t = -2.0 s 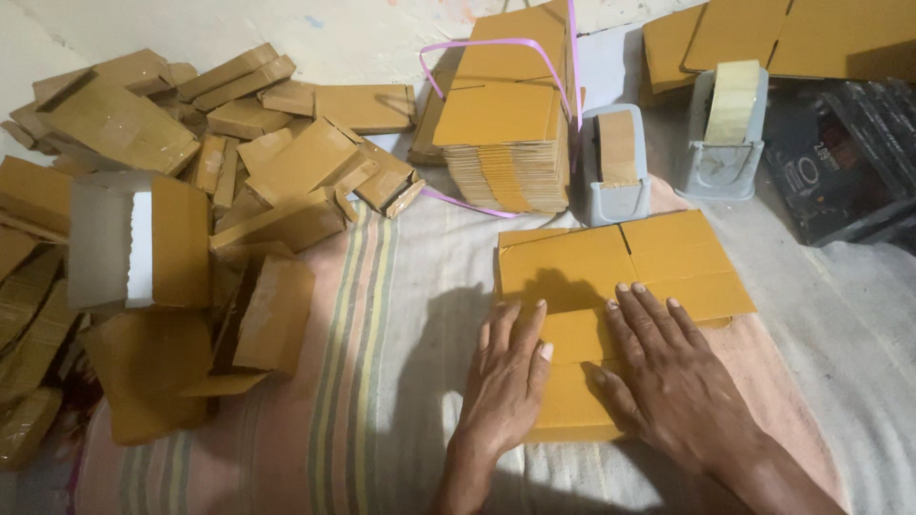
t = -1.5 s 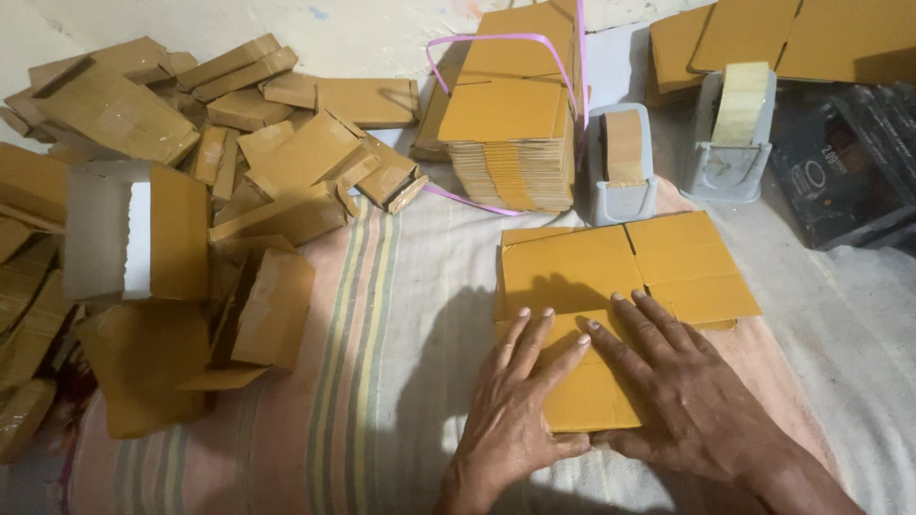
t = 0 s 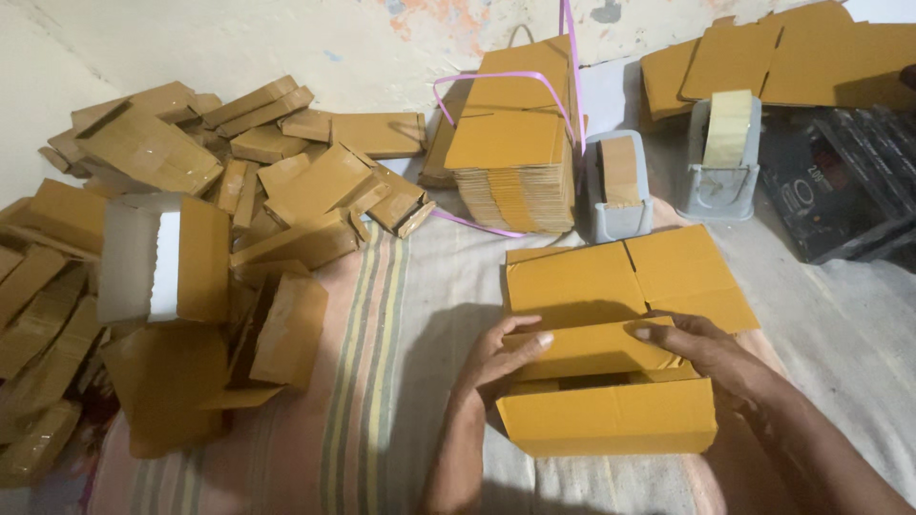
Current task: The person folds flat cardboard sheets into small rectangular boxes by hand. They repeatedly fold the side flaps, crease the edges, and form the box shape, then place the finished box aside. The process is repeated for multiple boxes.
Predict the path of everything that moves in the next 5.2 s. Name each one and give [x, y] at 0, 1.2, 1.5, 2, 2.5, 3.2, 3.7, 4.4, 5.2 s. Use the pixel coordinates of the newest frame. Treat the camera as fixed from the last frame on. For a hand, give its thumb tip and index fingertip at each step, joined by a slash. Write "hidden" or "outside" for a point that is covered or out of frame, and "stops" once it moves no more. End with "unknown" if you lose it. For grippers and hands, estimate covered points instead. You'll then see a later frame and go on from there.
small yellow-brown cardboard box: [604, 389] [597, 403] [609, 402] [675, 450] [615, 408] [600, 388] [601, 394] [594, 392] [604, 388]
left hand: [546, 337]/[535, 314] [549, 481]/[519, 340] [552, 443]/[521, 339] [566, 504]/[531, 364] [545, 378]/[517, 350] [530, 368]/[520, 345] [510, 411]/[530, 355] [545, 383]/[532, 340] [498, 390]/[493, 358]
right hand: [644, 330]/[658, 331] [649, 423]/[616, 381] [666, 471]/[630, 375] [720, 359]/[700, 395] [712, 374]/[689, 327] [640, 370]/[652, 319] [709, 376]/[648, 356] [651, 385]/[641, 333] [501, 409]/[496, 348]

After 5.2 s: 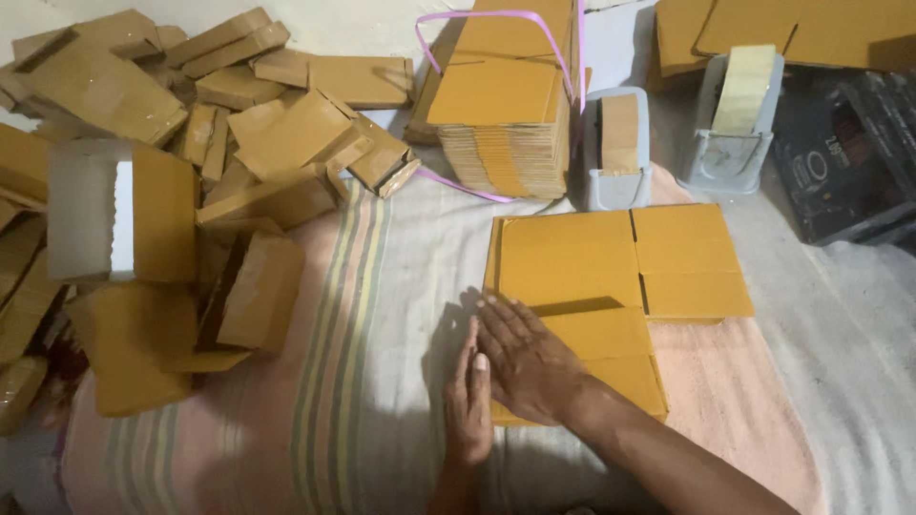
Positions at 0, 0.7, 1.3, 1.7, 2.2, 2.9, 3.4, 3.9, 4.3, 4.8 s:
small yellow-brown cardboard box: [584, 363] [590, 367] [576, 358] [576, 362] [561, 358] [581, 360] [575, 360] [570, 362] [586, 363] [569, 365]
left hand: [476, 362]/[474, 328] [483, 373]/[489, 333] [494, 357]/[494, 327] [508, 358]/[499, 323] [643, 332]/[640, 307] [532, 351]/[508, 308] [528, 364]/[509, 322] [523, 366]/[510, 323] [519, 362]/[512, 332] [520, 366]/[510, 331]
right hand: [478, 381]/[477, 319] [485, 416]/[477, 329] [560, 422]/[575, 307] [568, 424]/[634, 308] [583, 417]/[667, 315] [597, 423]/[624, 346] [605, 407]/[589, 359] [567, 352]/[584, 292] [526, 357]/[510, 313] [576, 358]/[577, 298]

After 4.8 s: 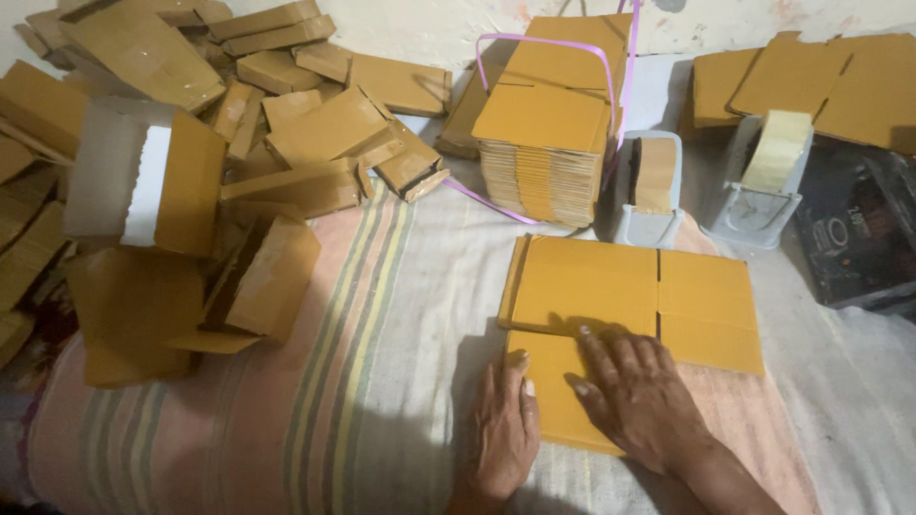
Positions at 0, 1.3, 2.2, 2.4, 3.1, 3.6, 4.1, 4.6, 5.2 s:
left hand: [527, 386]/[520, 351] [576, 335]/[564, 338] [563, 374]/[551, 327] [583, 460]/[574, 376] [577, 447]/[572, 368] [555, 442]/[542, 366] [556, 424]/[529, 356] [575, 370]/[565, 328] [578, 343]/[565, 342]
right hand: [583, 386]/[589, 326] [590, 359]/[609, 352] [590, 406]/[614, 339] [579, 468]/[593, 352] [564, 443]/[588, 368] [604, 438]/[614, 367] [602, 444]/[629, 362] [579, 390]/[580, 333] [581, 374]/[583, 330]

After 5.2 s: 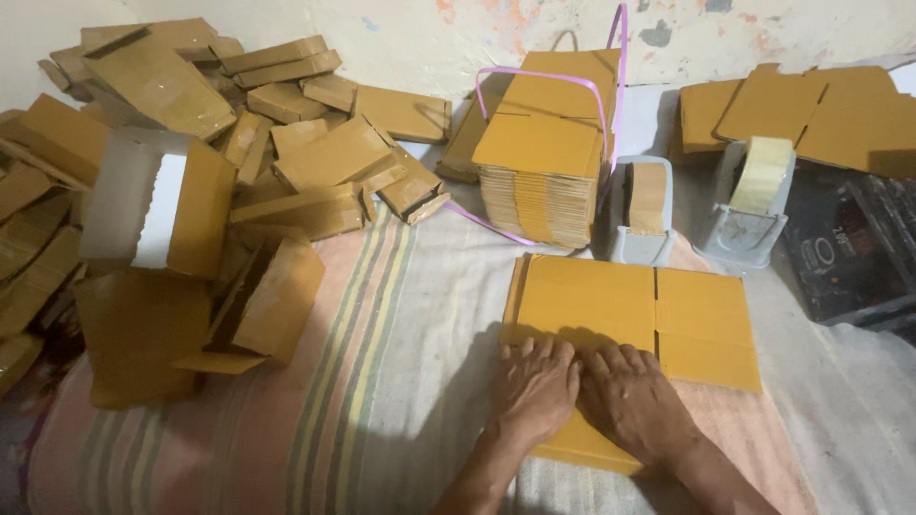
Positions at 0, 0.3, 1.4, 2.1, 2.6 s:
small yellow-brown cardboard box: [581, 408] [579, 408] [586, 411] [589, 414] [365, 408]
left hand: [578, 362]/[565, 361] [572, 360]/[562, 365] [564, 367]/[536, 345] [538, 390]/[509, 350] [484, 375]/[473, 348]
right hand: [581, 393]/[582, 348] [585, 391]/[586, 355] [607, 384]/[625, 362] [619, 454]/[633, 412] [500, 366]/[491, 351]

